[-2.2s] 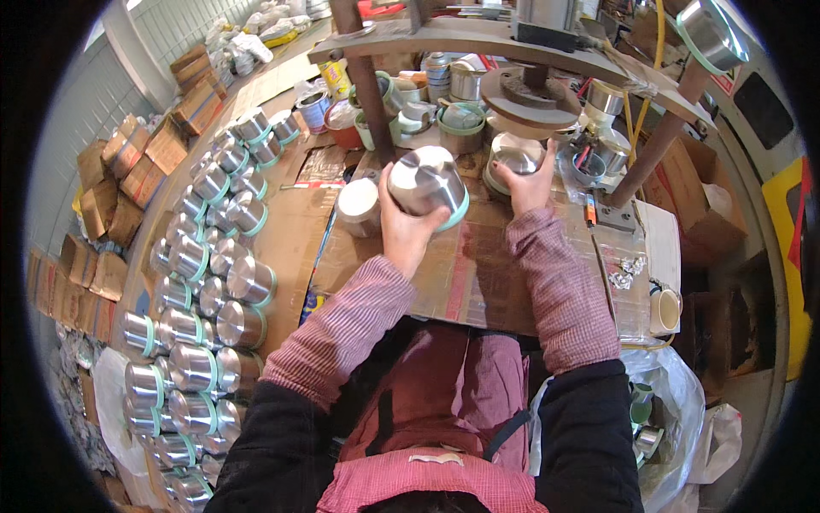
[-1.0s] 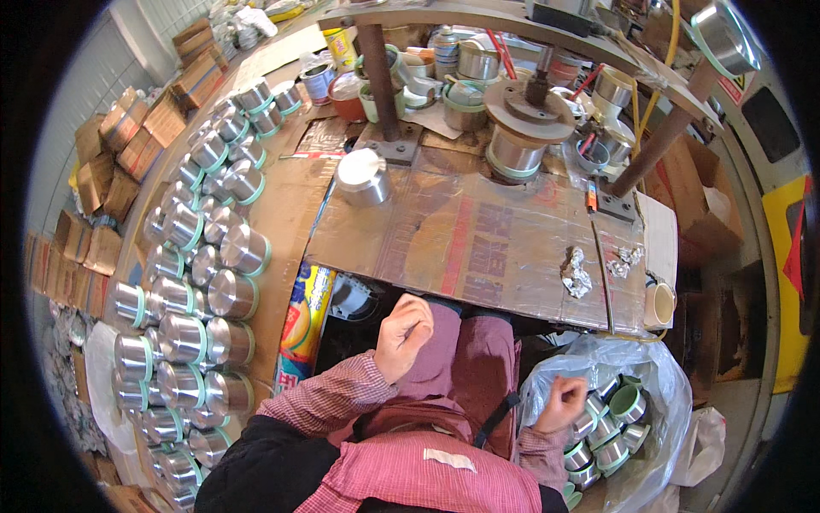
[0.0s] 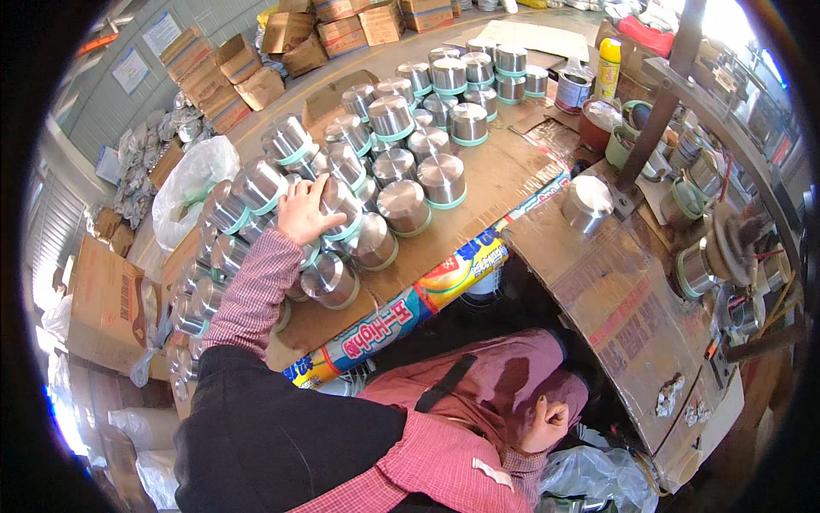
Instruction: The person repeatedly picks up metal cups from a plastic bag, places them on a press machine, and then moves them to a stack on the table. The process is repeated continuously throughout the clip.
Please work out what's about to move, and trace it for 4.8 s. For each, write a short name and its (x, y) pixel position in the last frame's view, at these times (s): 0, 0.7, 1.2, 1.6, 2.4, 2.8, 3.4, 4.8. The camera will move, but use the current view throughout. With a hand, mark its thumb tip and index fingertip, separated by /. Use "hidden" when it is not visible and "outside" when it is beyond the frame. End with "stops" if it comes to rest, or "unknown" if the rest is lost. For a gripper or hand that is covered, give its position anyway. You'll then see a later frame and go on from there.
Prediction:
steel cup with green rim: (696, 269) (696, 269) (699, 264) (674, 399) outside outside outside hidden
steel cup with green rim: (336, 208) (610, 292) (633, 259) (702, 270) (704, 279) stops
steel cup with green rim: (442, 180) (442, 180) (442, 180) (442, 180) (431, 173) (427, 166) (607, 311) (671, 226)
left hand: (341, 219)/(325, 177) (572, 317)/(614, 259) (607, 286)/(602, 201) (691, 285)/(691, 212) (443, 169)/(447, 133) (432, 167)/(441, 133) (578, 311)/(631, 286) (669, 248)/(643, 182)
right hand: (540, 399)/(545, 418) (660, 333)/(667, 338) (683, 258)/(720, 269) (628, 399)/(681, 418) outside (588, 456)/(613, 459) (582, 429)/(574, 446) (690, 272)/(728, 292)

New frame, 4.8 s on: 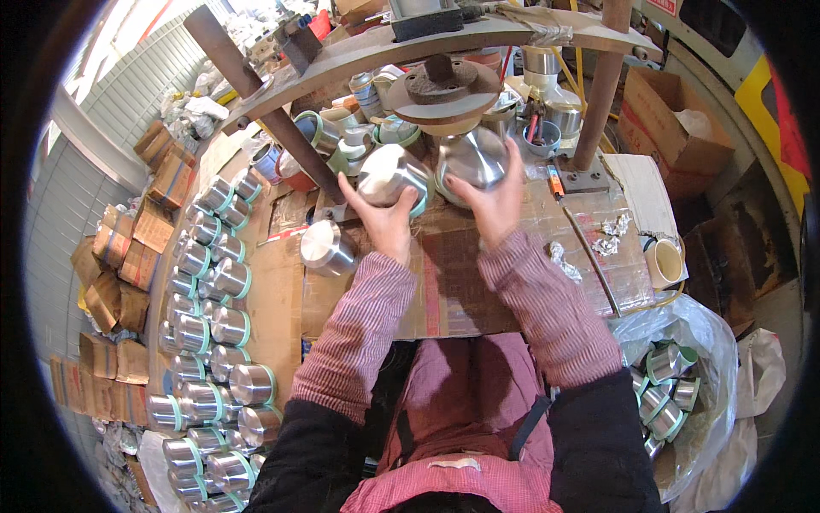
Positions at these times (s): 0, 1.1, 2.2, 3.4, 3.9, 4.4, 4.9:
steel cup with green rim: (392, 180) (458, 170) (458, 170) (485, 189) (650, 397) hidden hidden
steel cup with green rim: (252, 383) (252, 383) (408, 293) (404, 170) (455, 167) stops
left hand: (415, 190)/(347, 176) (321, 367)/(296, 336) (420, 330)/(373, 258) (426, 181)/(353, 162) (463, 225)/(413, 178) (296, 380)/(264, 349) (284, 421)/(245, 397)
right hand: (451, 182)/(508, 140) (564, 391)/(571, 404) (502, 386)/(516, 397) (471, 202)/(518, 165) (636, 408)/(675, 396) (567, 387)/(577, 398) (490, 404)/(504, 411)

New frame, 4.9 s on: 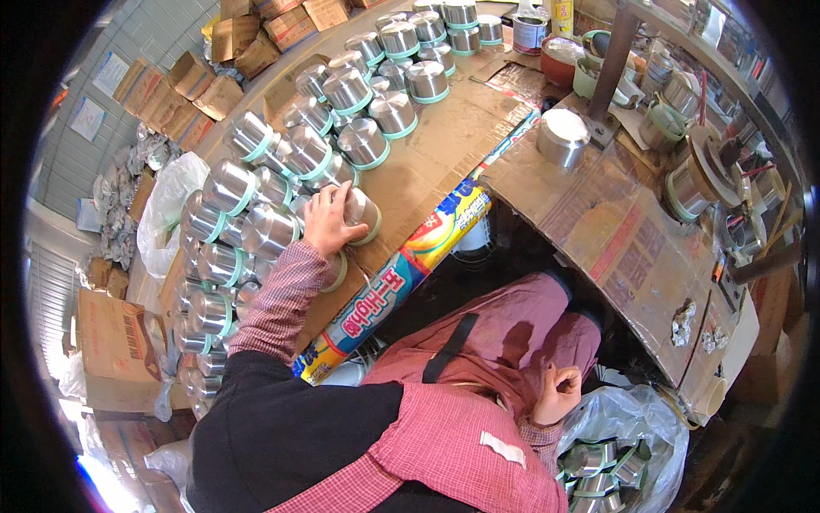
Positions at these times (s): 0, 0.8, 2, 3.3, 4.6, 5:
steel cup with green rim: (692, 190) (692, 190) (685, 321) hidden hidden hidden
steel cup with green rim: (355, 215) (590, 224) (683, 186) (692, 188) stops
left hand: (363, 231)/(347, 183) (554, 254)/(601, 212) (680, 201)/(669, 130) (523, 458)/(529, 453) (387, 277)/(389, 260) (280, 238)/(254, 215)
right hand: (549, 368)/(555, 383) (594, 342)/(591, 342) (654, 328)/(699, 340) outside (517, 360)/(529, 385) (515, 352)/(528, 373)

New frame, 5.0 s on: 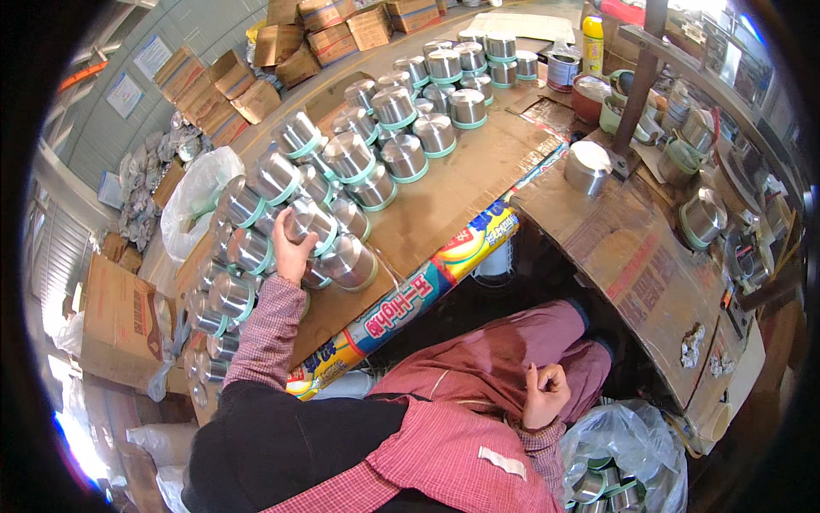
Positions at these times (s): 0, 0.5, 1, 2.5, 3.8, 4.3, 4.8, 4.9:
steel cup with green rim: (309, 226) (409, 194) (605, 219) (703, 221) (703, 221) (703, 221) (712, 216) (713, 246)
steel cup with green rim: (348, 262) (348, 262) (348, 262) (348, 262) (422, 229) (503, 213) (657, 178) (668, 180)
left hand: (315, 235)/(292, 210) (421, 239)/(360, 168) (597, 253)/(570, 171) (574, 330)/(601, 290) (416, 252)/(382, 201) (486, 241)/(479, 191) (656, 202)/(634, 154) (670, 204)/(649, 157)
right hand: (531, 366)/(542, 387) (545, 363)/(553, 385) (659, 324)/(666, 332) (597, 493)/(618, 495) (566, 362)/(571, 382) (664, 294)/(672, 301) (694, 210)/(731, 229) (696, 244)/(728, 261)

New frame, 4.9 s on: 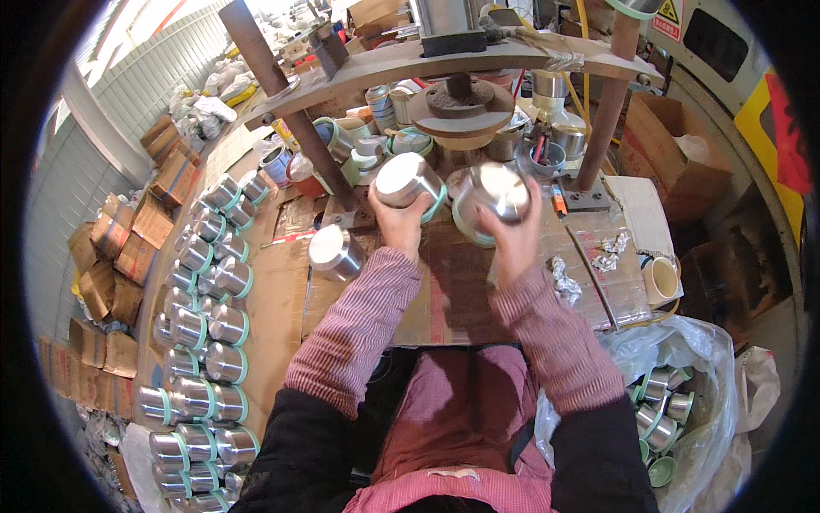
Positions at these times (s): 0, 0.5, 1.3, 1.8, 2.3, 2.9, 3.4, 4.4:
steel cup with green rim: (493, 199) (649, 419) hidden hidden hidden hidden hidden hidden
steel cup with green rim: (409, 186) (466, 179) (466, 179) (466, 179) (466, 179) (466, 179) (472, 180) (660, 449)
steel cup with green rim: hidden hidden (164, 472) (167, 445) (170, 422) (387, 313) (387, 258) (465, 183)
left hand: (432, 198)/(383, 178) (476, 223)/(434, 180) (410, 368)/(401, 332) (163, 403)/(138, 389) (200, 415)/(160, 385) (413, 338)/(386, 275) (411, 281)/(348, 224) (483, 299)/(454, 240)
right hand: (477, 213)/(528, 181) (634, 428)/(676, 415) outside outside outside (444, 403)/(477, 408) (461, 188)/(513, 158) (655, 444)/(685, 434)

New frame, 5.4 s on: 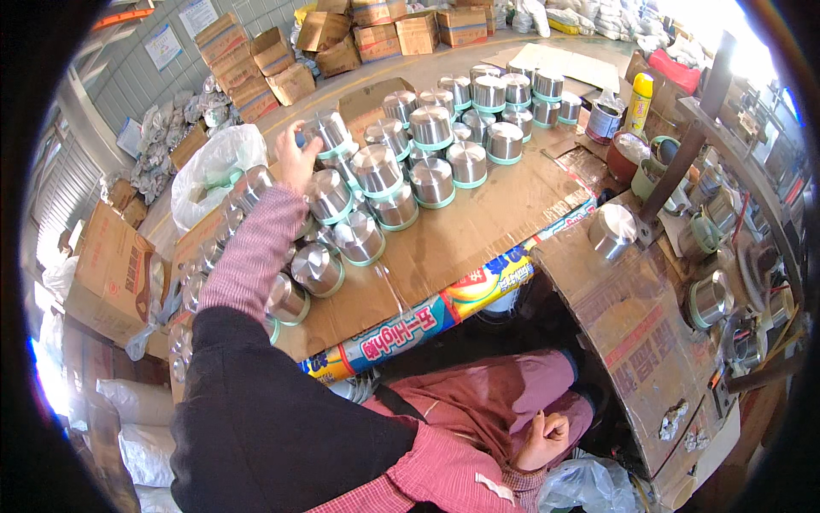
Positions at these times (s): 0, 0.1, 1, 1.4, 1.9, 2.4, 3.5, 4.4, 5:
steel cup with green rim: (709, 299) (709, 299) (709, 299) (710, 297) (661, 459) outside hidden hidden hidden
steel cup with green rim: (325, 133) (327, 135) (584, 280) (677, 267) (708, 298) stops
steel cup with green rim: (432, 182) (432, 182) (432, 182) (432, 182) (432, 182) hidden hidden (459, 227) (510, 232)
left hand: (320, 144)/(306, 127) (329, 128)/(310, 108) (554, 311)/(577, 229) (664, 287)/(662, 209) (697, 313)/(701, 245) (625, 363)/(645, 328) (480, 288)/(465, 306) (439, 243)/(462, 195) (483, 245)/(484, 186)
right hand: (536, 413)/(543, 433) (531, 412)/(537, 432) (666, 366)/(676, 376) (700, 286)/(735, 306) (627, 466)/(658, 482) outside (531, 420)/(531, 442) (528, 419)/(536, 438) (597, 396)/(600, 414)

